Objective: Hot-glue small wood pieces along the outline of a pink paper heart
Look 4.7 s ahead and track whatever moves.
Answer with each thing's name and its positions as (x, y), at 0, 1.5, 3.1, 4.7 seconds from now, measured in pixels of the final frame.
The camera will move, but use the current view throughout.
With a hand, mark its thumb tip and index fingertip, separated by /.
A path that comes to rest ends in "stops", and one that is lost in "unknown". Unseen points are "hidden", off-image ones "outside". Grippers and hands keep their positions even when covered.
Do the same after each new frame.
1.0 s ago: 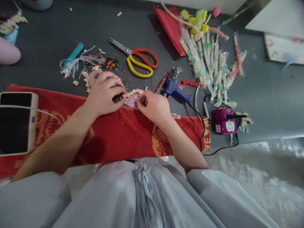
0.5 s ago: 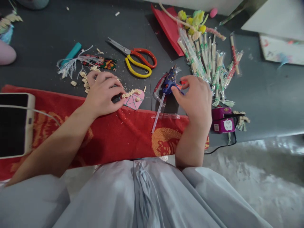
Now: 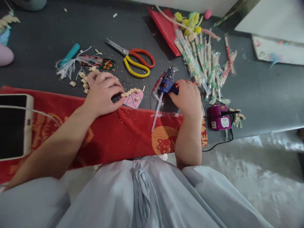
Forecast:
blue hot glue gun: (168, 84) (176, 80) (246, 66) (250, 62)
red and clear plastic frame: (158, 85) (163, 81) (169, 73) (166, 75)
left hand: (126, 96)/(122, 94) (160, 109)/(167, 96) (176, 100)/(167, 93) (171, 44)/(161, 48)
right hand: (171, 94)/(174, 86) (175, 91)/(175, 83) (243, 62)/(218, 70) (239, 60)/(218, 71)

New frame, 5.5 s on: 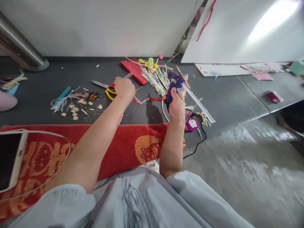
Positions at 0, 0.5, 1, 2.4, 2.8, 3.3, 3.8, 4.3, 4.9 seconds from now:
blue hot glue gun: (174, 85) (174, 84) (162, 87) (136, 122) stops
right hand: (173, 85)/(170, 91) (174, 84)/(169, 91) (155, 91)/(156, 95) (134, 126)/(138, 124) stops

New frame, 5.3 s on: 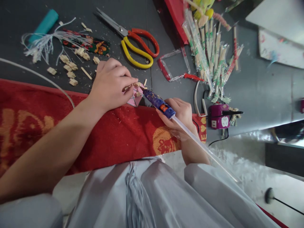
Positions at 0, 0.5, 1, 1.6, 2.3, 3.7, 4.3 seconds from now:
blue hot glue gun: (160, 104) (161, 103) (159, 103) (161, 103) (174, 93) (174, 89) (174, 89)
small wood piece: (136, 94) (136, 94) (136, 94) (136, 94) (136, 94) (139, 89) (139, 89)
right hand: (157, 110)/(162, 110) (158, 109)/(162, 108) (157, 108)/(161, 108) (158, 109)/(161, 107) (185, 106)/(180, 93) (140, 90)/(142, 93) (141, 90)/(142, 92)

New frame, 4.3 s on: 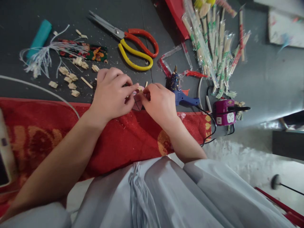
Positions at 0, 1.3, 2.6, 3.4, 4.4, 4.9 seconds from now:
left hand: (134, 94)/(139, 91) (132, 94)/(139, 87) (133, 94)/(140, 89) (134, 94)/(140, 90) (135, 89)/(138, 85) (140, 88)/(136, 83)
right hand: (142, 93)/(144, 95) (143, 97)/(141, 95) (142, 97)/(139, 93) (143, 97)/(141, 97) (143, 96)/(139, 91) (144, 92)/(140, 80)

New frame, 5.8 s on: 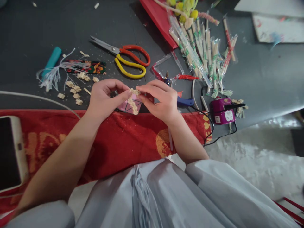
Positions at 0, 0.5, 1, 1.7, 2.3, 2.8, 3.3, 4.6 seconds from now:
chain of glued wood pieces: (133, 99) (133, 102) (134, 92) (136, 95) (136, 98) (135, 100) (135, 100) (131, 103)
left hand: (134, 90)/(129, 92) (134, 91)/(127, 95) (131, 92)/(130, 91) (130, 104)/(132, 99) (137, 90)/(132, 92) (136, 90)/(130, 92) (138, 91)/(131, 93) (137, 93)/(131, 91)
right hand: (139, 94)/(134, 90) (138, 95)/(132, 92) (137, 97)/(135, 89) (143, 100)/(137, 99) (137, 93)/(136, 92) (137, 92)/(136, 95) (136, 91)/(137, 93) (135, 101)/(130, 90)

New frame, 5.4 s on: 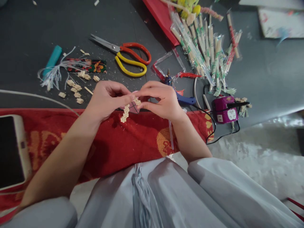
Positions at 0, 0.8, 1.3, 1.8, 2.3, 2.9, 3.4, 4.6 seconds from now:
chain of glued wood pieces: (128, 107) (137, 95) (137, 93) (137, 96) (114, 84) (125, 104) (130, 91) (133, 77)
left hand: (141, 100)/(131, 98) (134, 93)/(134, 86) (136, 99)/(136, 87) (134, 95)/(139, 88) (113, 78)/(112, 74) (133, 99)/(128, 87) (117, 78)/(123, 81) (122, 83)/(123, 72)
right hand: (135, 107)/(130, 97) (139, 100)/(142, 94) (140, 96)/(141, 95) (141, 94)/(135, 91) (160, 77)/(155, 80) (133, 107)/(130, 92) (135, 100)/(135, 87) (142, 89)/(143, 77)

